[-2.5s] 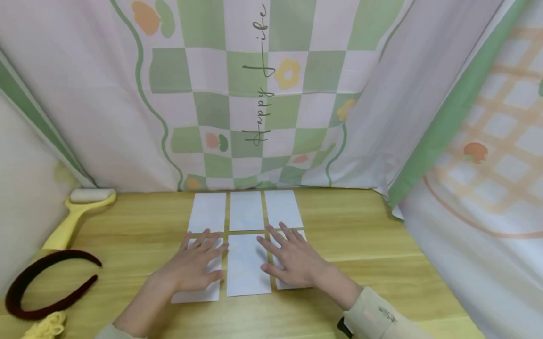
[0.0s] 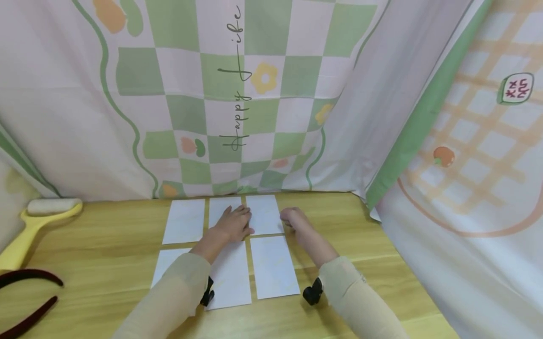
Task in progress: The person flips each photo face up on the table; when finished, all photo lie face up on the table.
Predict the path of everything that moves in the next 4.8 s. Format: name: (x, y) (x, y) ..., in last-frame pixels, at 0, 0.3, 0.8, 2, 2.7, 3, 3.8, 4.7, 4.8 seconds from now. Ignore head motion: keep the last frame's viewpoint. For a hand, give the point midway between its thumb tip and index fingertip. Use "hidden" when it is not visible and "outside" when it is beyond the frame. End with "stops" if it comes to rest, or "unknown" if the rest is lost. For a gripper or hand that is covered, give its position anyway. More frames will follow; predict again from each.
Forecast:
left hand: (262, 229) (261, 231) (266, 220) (276, 202) (270, 206) (267, 208) (268, 224) stops
right hand: (291, 215) (294, 214) (292, 212) (273, 209) (267, 216) (271, 221) (278, 226) stops

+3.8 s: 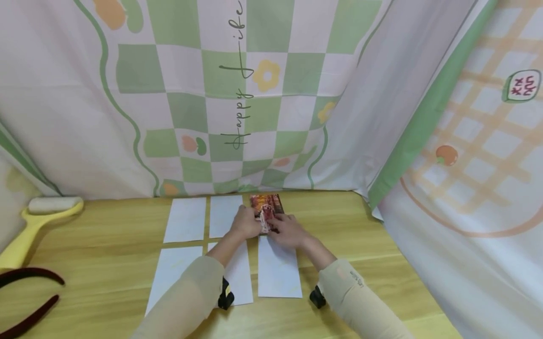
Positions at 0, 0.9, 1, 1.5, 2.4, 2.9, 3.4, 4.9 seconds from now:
left hand: (270, 223) (273, 224) (273, 224) (259, 213) (227, 220) (227, 220) (227, 220) (238, 210)
right hand: (279, 225) (279, 225) (279, 224) (271, 213) (252, 214) (254, 213) (256, 213) (248, 211)

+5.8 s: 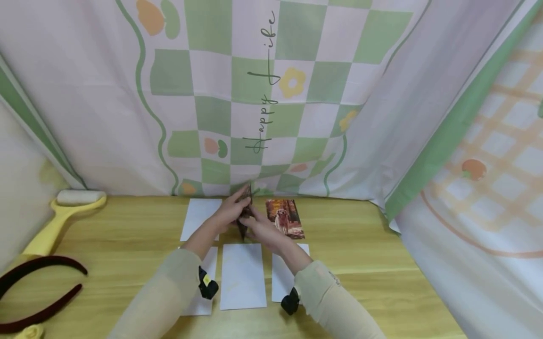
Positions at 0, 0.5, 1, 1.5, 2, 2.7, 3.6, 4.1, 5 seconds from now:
left hand: (260, 190) (249, 206) (241, 217) (245, 224) (246, 222) (213, 208) (200, 218) (200, 218) (218, 201)
right hand: (255, 210) (249, 223) (255, 229) (258, 229) (259, 225) (248, 206) (232, 209) (229, 211) (224, 211)

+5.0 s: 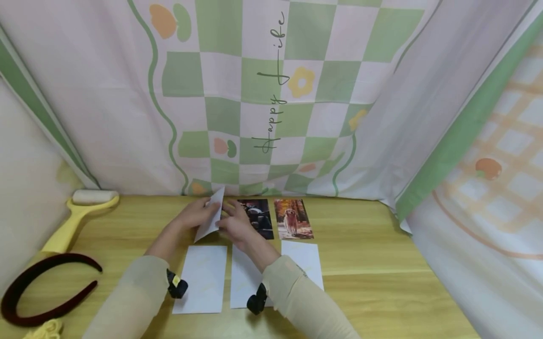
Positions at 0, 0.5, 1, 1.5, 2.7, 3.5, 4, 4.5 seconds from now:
left hand: (227, 201) (223, 195) (212, 190) (204, 201) (207, 217) (251, 226) (303, 275) (303, 280)
right hand: (233, 211) (222, 206) (211, 217) (213, 231) (221, 232) (295, 229) (335, 264) (330, 270)

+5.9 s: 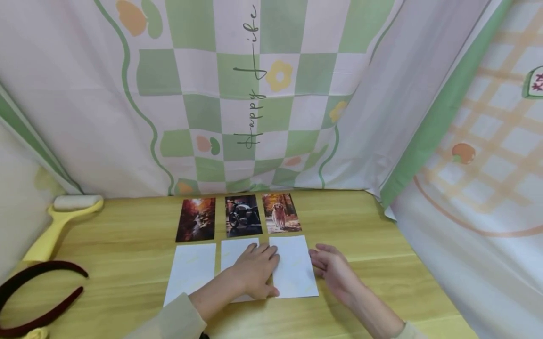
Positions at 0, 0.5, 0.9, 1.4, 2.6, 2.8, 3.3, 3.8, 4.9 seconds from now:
left hand: (292, 273) (294, 274) (305, 272) (308, 253) (294, 262) (295, 270) (297, 275) (284, 258) (236, 271)
right hand: (326, 249) (326, 249) (319, 247) (311, 248) (300, 281) (302, 281) (306, 283) (300, 262) (265, 251)

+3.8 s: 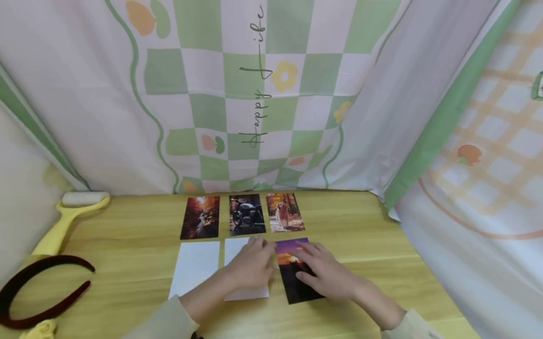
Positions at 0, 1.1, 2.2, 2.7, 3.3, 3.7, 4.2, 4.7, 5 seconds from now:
left hand: (287, 257) (239, 269) (239, 270) (240, 269) (254, 265) (258, 239) (251, 238) (240, 247) (246, 254)
right hand: (303, 261) (269, 250) (279, 243) (279, 242) (269, 244) (261, 244) (250, 261) (255, 284) (260, 290)

